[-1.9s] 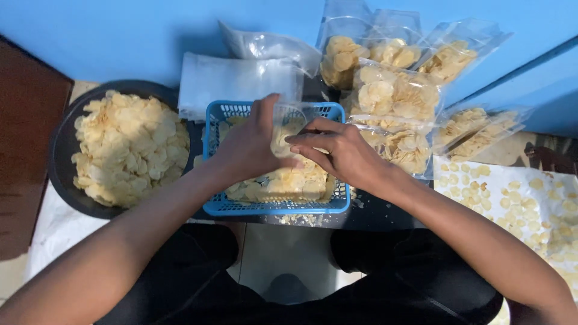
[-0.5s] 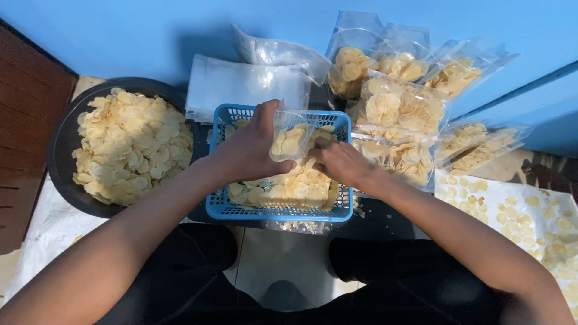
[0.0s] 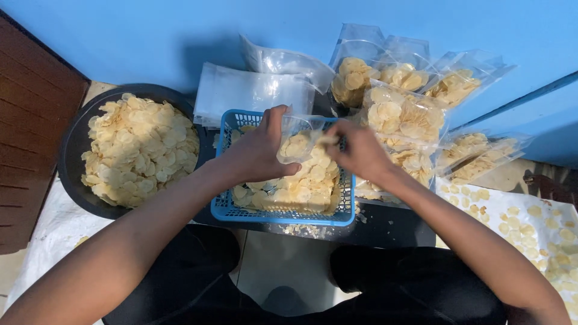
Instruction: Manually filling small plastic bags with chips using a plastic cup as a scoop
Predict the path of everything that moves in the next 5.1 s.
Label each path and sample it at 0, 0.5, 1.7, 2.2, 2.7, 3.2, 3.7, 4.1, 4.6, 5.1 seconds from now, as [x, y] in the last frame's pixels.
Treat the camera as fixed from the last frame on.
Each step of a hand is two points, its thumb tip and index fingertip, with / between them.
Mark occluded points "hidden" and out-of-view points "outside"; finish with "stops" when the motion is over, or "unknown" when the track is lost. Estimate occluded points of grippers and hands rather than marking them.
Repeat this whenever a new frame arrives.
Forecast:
small bunch of pale chips: hidden hidden hidden [337, 118] [333, 130] hidden hidden hidden hidden hidden
right hand: [331, 149]/[330, 140] [325, 133]/[321, 123] [328, 147]/[327, 145] [343, 117]/[343, 115] [334, 126]/[328, 112] [338, 122]/[332, 116] [329, 166]/[333, 166] [318, 180]/[324, 177] [339, 134]/[333, 124] [333, 124]/[324, 109]

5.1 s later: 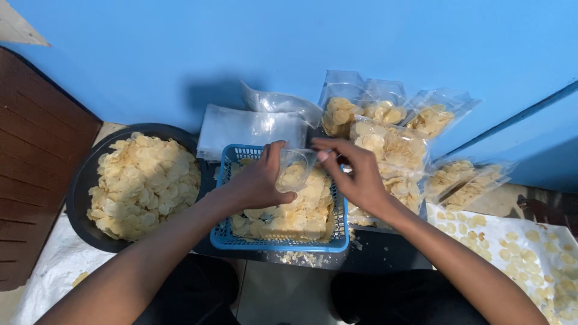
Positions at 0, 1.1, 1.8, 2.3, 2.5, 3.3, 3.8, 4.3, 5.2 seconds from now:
right hand: [320, 152]/[311, 140] [317, 187]/[313, 180] [334, 144]/[331, 136] [326, 152]/[319, 137] [330, 146]/[325, 140] [314, 204]/[316, 193] [315, 207]/[316, 199] [339, 140]/[330, 126] [295, 228]/[288, 206]

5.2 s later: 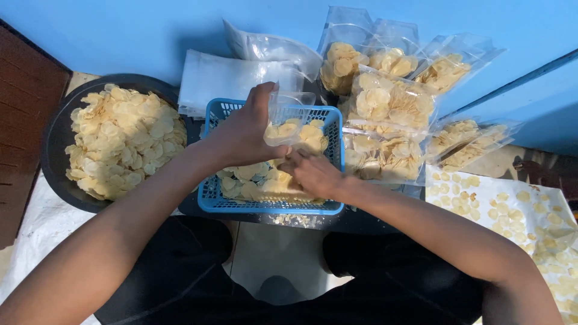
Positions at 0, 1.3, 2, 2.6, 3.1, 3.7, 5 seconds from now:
clear plastic bag: [285, 120] [301, 107] [315, 125] [298, 122] [295, 111] [289, 112] [288, 114]
left hand: [287, 152]/[277, 89] [309, 137]/[277, 88] [316, 152]/[312, 92] [299, 152]/[287, 90] [299, 144]/[284, 79] [294, 143]/[279, 80] [293, 147]/[279, 85]
right hand: [288, 191]/[281, 169] [317, 155]/[324, 149] [340, 103]/[342, 91] [345, 96]/[334, 87] [314, 152]/[312, 136] [315, 127]/[316, 125] [312, 157]/[311, 151]

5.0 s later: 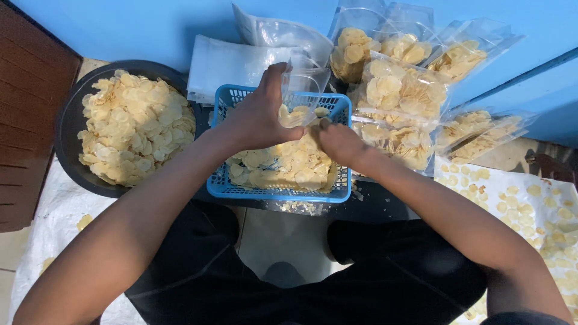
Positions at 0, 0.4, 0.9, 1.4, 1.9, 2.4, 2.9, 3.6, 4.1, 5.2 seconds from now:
clear plastic bag: [300, 99] [296, 98] [293, 99] [303, 112] [297, 94] [275, 67] [279, 65] [299, 108] [299, 110] [309, 113]
left hand: [304, 133]/[292, 69] [303, 131]/[288, 68] [298, 134]/[286, 68] [303, 144]/[298, 79] [305, 129]/[292, 56] [295, 93]/[263, 29] [295, 99]/[267, 34] [299, 142]/[294, 73] [295, 146]/[293, 85] [302, 152]/[304, 90]
right hand: [321, 145]/[321, 139] [317, 148]/[307, 130] [330, 112]/[330, 111] [326, 94]/[324, 93] [321, 124]/[322, 127] [250, 182]/[236, 153] [282, 156]/[282, 148] [344, 147]/[315, 138] [318, 144]/[317, 134] [353, 80]/[345, 81]

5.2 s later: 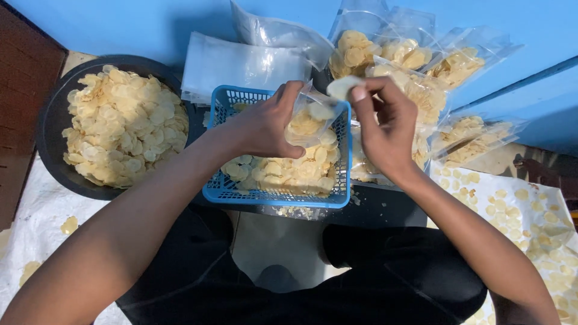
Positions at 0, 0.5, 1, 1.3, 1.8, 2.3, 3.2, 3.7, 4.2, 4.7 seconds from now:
clear plastic bag: [310, 117] [302, 116] [298, 115] [299, 115] [306, 118] [309, 119] [293, 110] [298, 113] [296, 114] [293, 113]
left hand: [302, 157]/[305, 93] [296, 154]/[296, 89] [295, 153]/[294, 86] [294, 152]/[293, 86] [300, 154]/[302, 91] [301, 155]/[304, 91] [293, 142]/[290, 83] [296, 147]/[295, 88] [296, 144]/[294, 87] [293, 141]/[291, 84]
right hand: [358, 86]/[350, 86] [328, 136]/[327, 129] [325, 141]/[327, 137] [330, 132]/[325, 127] [359, 88]/[363, 68] [373, 79]/[355, 83] [319, 150]/[315, 148] [311, 154]/[310, 148] [311, 157]/[305, 142] [322, 135]/[317, 129]

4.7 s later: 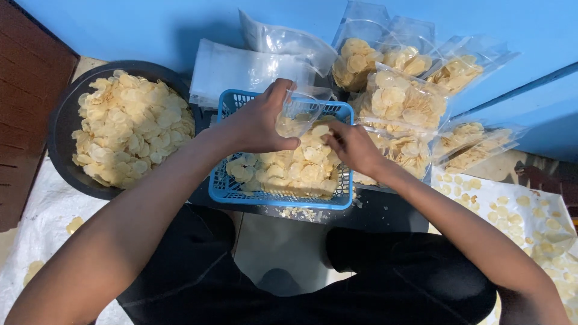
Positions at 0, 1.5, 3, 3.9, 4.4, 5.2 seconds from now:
clear plastic bag: [299, 115] [304, 112] [308, 122] [290, 94] [283, 92] [302, 111]
left hand: [299, 142]/[297, 87] [306, 146]/[303, 85] [310, 155]/[304, 86] [296, 122]/[278, 69] [289, 121]/[273, 67] [302, 143]/[288, 86]
right hand: [326, 138]/[321, 132] [328, 98]/[324, 90] [365, 99]/[366, 81] [332, 149]/[324, 147] [318, 157]/[305, 145] [316, 139]/[321, 138]

